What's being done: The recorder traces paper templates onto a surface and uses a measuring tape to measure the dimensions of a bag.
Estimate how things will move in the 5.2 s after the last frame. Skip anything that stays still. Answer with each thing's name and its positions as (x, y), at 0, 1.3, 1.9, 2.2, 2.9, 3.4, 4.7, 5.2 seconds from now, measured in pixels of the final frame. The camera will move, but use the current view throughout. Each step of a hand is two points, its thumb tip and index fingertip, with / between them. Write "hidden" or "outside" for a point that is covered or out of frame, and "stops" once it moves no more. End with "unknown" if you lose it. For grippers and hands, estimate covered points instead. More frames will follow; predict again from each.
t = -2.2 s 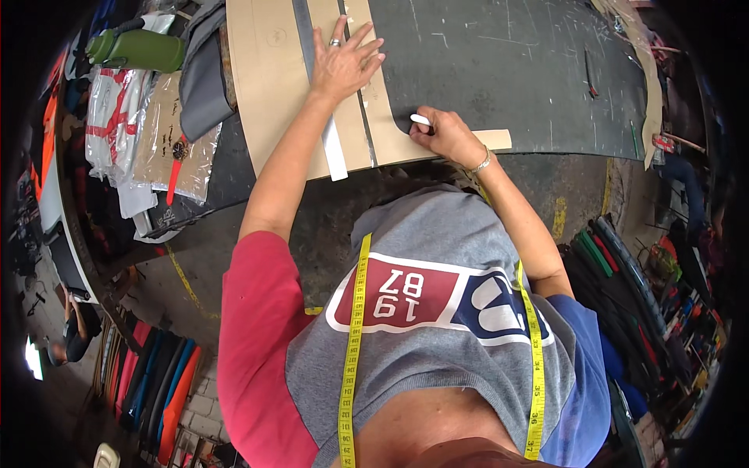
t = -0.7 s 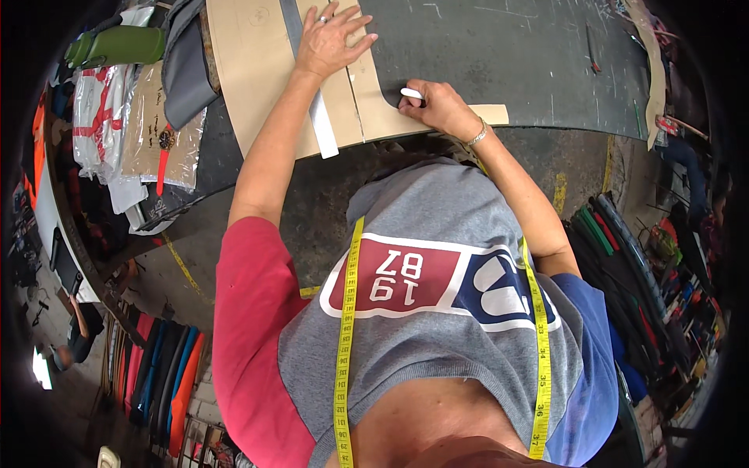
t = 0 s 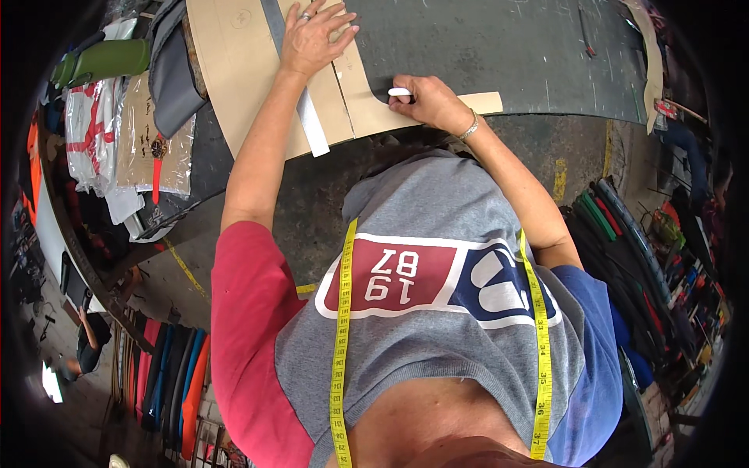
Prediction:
white marker: (399, 92) (452, 40) outside outside hidden hidden hidden outside
large paper template with rounded corners: hidden hidden hidden hidden outside hidden hidden (496, 22)
U-shaped paper template: (360, 94) (334, 35) stops
left hand: (358, 29)/(354, 16) (321, 38)/outside (306, 51)/(305, 9) (305, 56)/(304, 14) (309, 57)/(310, 13) (309, 56)/(309, 12) (323, 33)/(323, 0) (320, 33)/(322, 2)
right hand: (399, 102)/(402, 94) (451, 44)/(454, 50) outside outside outside unknown

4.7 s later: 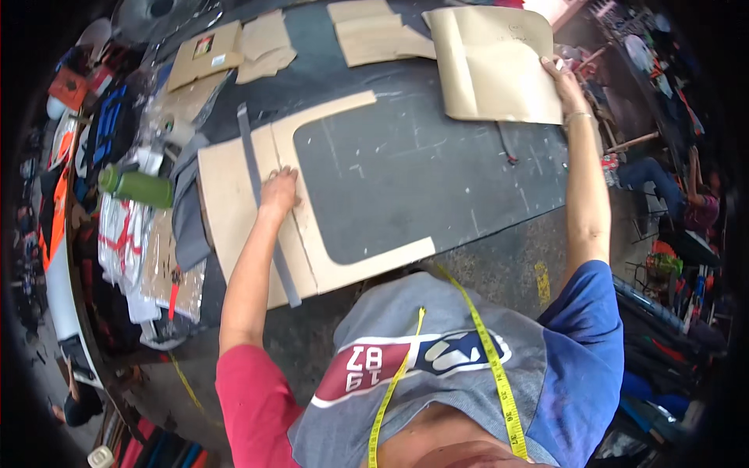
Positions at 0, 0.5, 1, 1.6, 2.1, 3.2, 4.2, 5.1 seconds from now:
white marker: (559, 64) (409, 89) (490, 132) (469, 206) (469, 221) (429, 157) (417, 153) (416, 152)
large paper template with rounded corners: (494, 66) (413, 179) (406, 224) (404, 223) (398, 222) (375, 185) (361, 183) (366, 190)
left hand: (299, 203)/(297, 173) (297, 203)/(297, 175) (298, 206)/(298, 171) (299, 204)/(301, 174) (298, 203)/(299, 174) (297, 204)/(316, 166) (308, 195)/(309, 164) (323, 220)/(313, 167)
right hand: (547, 57)/(545, 58) (407, 104)/(405, 92) (480, 127)/(478, 121) (470, 215)/(458, 192) (464, 221)/(461, 214) (416, 159)/(422, 152) (405, 156)/(411, 148) (403, 156)/(410, 150)

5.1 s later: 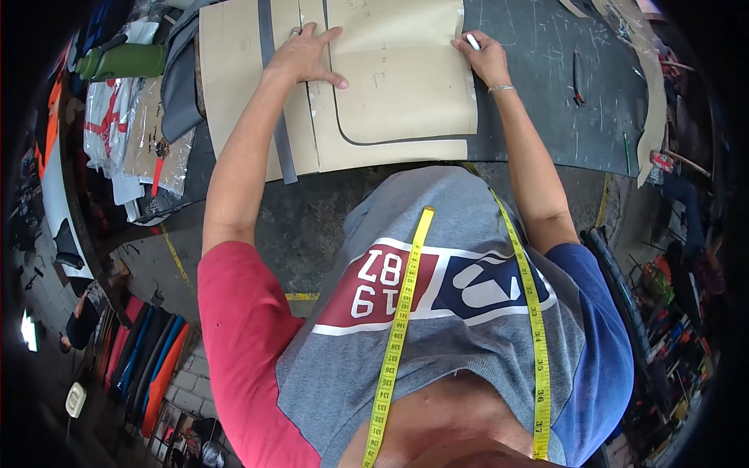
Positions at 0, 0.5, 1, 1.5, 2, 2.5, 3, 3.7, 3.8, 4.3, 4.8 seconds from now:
white marker: (473, 42) (469, 43) (494, 42) (569, 71) (366, 12) (546, 105) (577, 116) (574, 14) (585, 24) (590, 76) (575, 81)
large paper template with rounded corners: (403, 64) (402, 62) (399, 62) (393, 58) (401, 47) stops
gray utility knife: (577, 77) (577, 77) (577, 77) (552, 49) (336, 6) (357, 4) stops
long paper strip: outside outside outside outside outside outside outside outside outside (569, 30) (535, 22)
left hand: (342, 88)/(342, 27) (346, 87)/(349, 27) (345, 88)/(347, 30) (343, 90)/(342, 33) (353, 87)/(352, 31) (371, 54)/(354, 15) (513, 90)/(513, 61) (531, 68)/(521, 41) (530, 68)/(520, 41) unknown
right hand: (456, 41)/(466, 38) (454, 43)/(465, 39) (483, 39)/(495, 38) (545, 60)/(562, 65) (352, 20)/(365, 2) (538, 92)/(539, 93) (577, 105)/(573, 99) (573, 12)/(572, 8) (579, 18)/(579, 15) (586, 65)/(585, 59) (569, 74)/(566, 62)

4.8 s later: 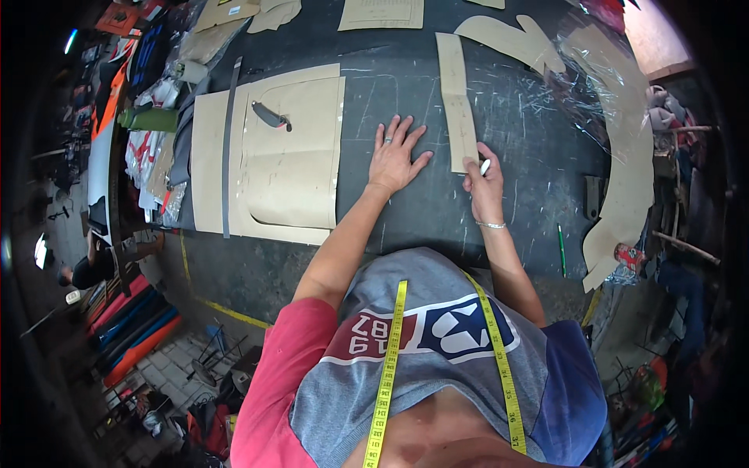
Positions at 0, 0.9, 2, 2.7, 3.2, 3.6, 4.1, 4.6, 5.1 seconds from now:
white marker: (485, 166) (458, 174) (486, 173) (576, 213) (422, 44) (394, 22) (402, 14) (446, 41) (558, 127)
long paper strip: (456, 102) (437, 106) (453, 107) (543, 131) stops
short paper strip with dark back: hidden hidden hidden hidden (382, 2) (377, 7) (376, 14) (410, 5) (548, 79)
right hand: (470, 159)/(480, 145) (446, 173)/(455, 153) (477, 168)/(484, 152) (567, 197)/(582, 192) (419, 46)/(419, 41) (393, 29)/(398, 11) (396, 30)/(408, 13) (440, 33)/(441, 25) (552, 104)/(553, 108)

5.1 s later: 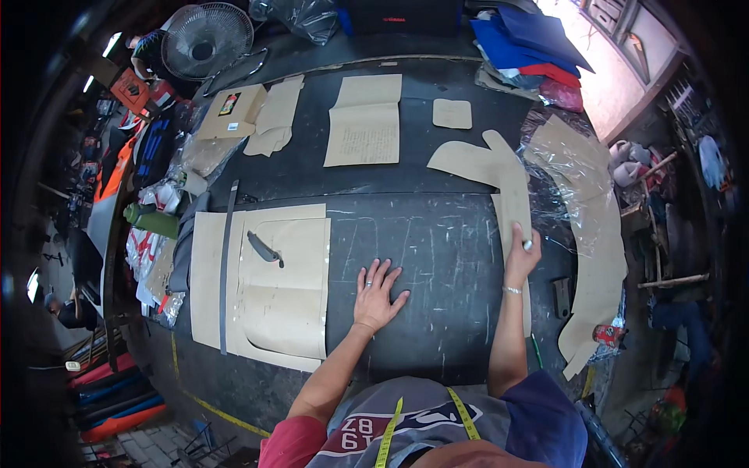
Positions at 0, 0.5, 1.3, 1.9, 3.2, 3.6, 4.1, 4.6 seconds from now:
white marker: (527, 245) (546, 300) (483, 328) (484, 325) hidden (487, 326) stops
short paper strip with dark back: (515, 201) (521, 244) stops
left hand: (411, 295)/(402, 269) (413, 287)/(404, 263) (286, 340)/(271, 319) (281, 352)/(249, 334) stops
right hand: (520, 224)/(522, 226) (546, 291)/(551, 285) (483, 332)/(497, 323) (483, 332)/(497, 319) unknown

